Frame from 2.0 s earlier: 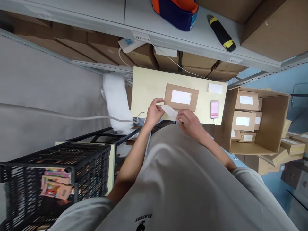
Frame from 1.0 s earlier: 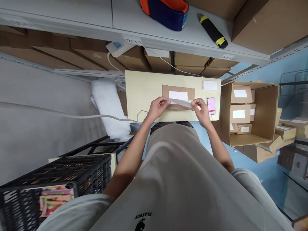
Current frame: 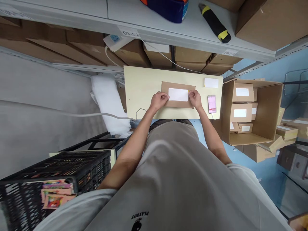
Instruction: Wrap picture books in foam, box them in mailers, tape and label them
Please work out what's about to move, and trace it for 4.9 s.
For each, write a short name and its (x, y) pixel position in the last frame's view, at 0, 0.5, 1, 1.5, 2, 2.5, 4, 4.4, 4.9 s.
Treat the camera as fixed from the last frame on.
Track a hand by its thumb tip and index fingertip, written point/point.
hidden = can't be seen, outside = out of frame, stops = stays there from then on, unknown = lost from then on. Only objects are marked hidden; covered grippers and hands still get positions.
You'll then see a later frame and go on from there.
right hand: (188, 92)/(188, 94) (189, 94)/(188, 94) (188, 93)/(187, 95) (189, 93)/(187, 94) (188, 93)/(188, 93) (185, 92)/(187, 87) (169, 94)/(176, 87) (174, 101)/(178, 93) (180, 100)/(188, 94)

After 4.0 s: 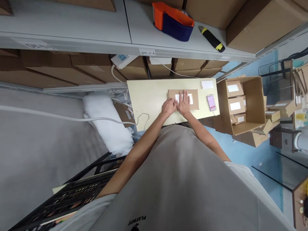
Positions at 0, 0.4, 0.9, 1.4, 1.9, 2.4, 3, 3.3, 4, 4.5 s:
brown cardboard mailer box: (183, 99) (183, 99) (183, 99) (183, 101) (186, 106) (187, 104) (211, 103) (226, 103) (247, 113) (253, 118)
left hand: (174, 101)/(176, 104) (173, 102)/(175, 103) (177, 105)/(175, 104) (174, 104)/(173, 104) (175, 110)/(170, 105) (174, 105)/(173, 103) (199, 107)/(195, 103) (213, 104)/(209, 100) (241, 111)/(241, 107) (251, 118)/(244, 115)
right hand: (176, 99)/(180, 92) (181, 104)/(182, 97) (186, 103)/(191, 96) (195, 103)/(200, 99) (203, 108)/(204, 104) (200, 105)/(198, 100) (230, 104)/(222, 97) (247, 106)/(238, 100) (257, 120)/(255, 117) (262, 119)/(260, 118)

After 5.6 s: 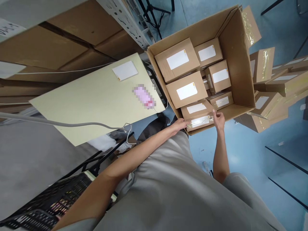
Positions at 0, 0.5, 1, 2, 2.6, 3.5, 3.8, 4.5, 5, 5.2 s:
white adhesive label: (196, 108) (194, 107) (196, 111) hidden hidden hidden hidden (195, 115) stops
right hand: (212, 110)/(215, 115) (210, 108)/(213, 112) (210, 113)/(213, 113) (49, 209)/(60, 191) outside (46, 224)/(48, 223) outside outside outside/(22, 174) outside/(19, 165)

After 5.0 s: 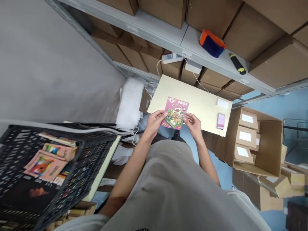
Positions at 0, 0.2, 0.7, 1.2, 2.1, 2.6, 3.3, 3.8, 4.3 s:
pink picture book: (175, 114) (179, 108) (179, 91) (169, 96) (192, 94) (193, 89) (193, 82) (188, 79) (192, 88)
left hand: (168, 113)/(167, 112) (172, 108)/(171, 109) (179, 104)/(179, 103) (167, 98)/(169, 101) (189, 101)/(188, 99) (189, 94)/(185, 97) (184, 88)/(183, 91) (185, 89)/(185, 90) (183, 91)/(180, 88)
right hand: (182, 118)/(184, 114) (186, 112)/(187, 110) (175, 101)/(180, 99) (176, 98)/(178, 100) (197, 99)/(195, 100) (199, 94)/(197, 94) (197, 86)/(193, 89) (192, 91)/(191, 90) (196, 92)/(191, 96)

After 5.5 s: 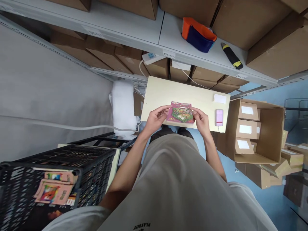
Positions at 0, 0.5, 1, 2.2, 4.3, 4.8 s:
pink picture book: (181, 113) (182, 110) (198, 111) (183, 111) (157, 92) (157, 92)
left hand: (171, 112)/(172, 109) (174, 105)/(177, 104) (206, 119)/(210, 118) (183, 108)/(185, 107) unknown
right hand: (191, 111)/(188, 110) (193, 110)/(188, 107) (192, 110)/(189, 111) (183, 121)/(179, 120) (125, 122)/(127, 124) (132, 123)/(133, 125)

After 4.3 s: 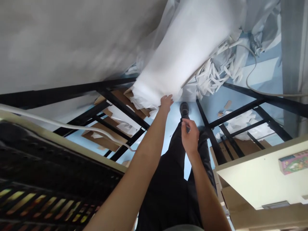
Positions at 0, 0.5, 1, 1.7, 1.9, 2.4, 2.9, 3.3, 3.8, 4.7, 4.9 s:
white foam sheet: hidden (186, 95) (185, 92) (186, 93) (193, 106) hidden outside outside outside outside outside
right hand: (184, 121)/(181, 120) (183, 116)/(180, 115) (183, 117)/(181, 118) (179, 120)/(176, 120) (181, 128)/(177, 124) (306, 199)/(290, 175) (281, 181)/(272, 176) (259, 183)/(260, 177) (254, 176)/(248, 171) outside (305, 221)/(301, 210)

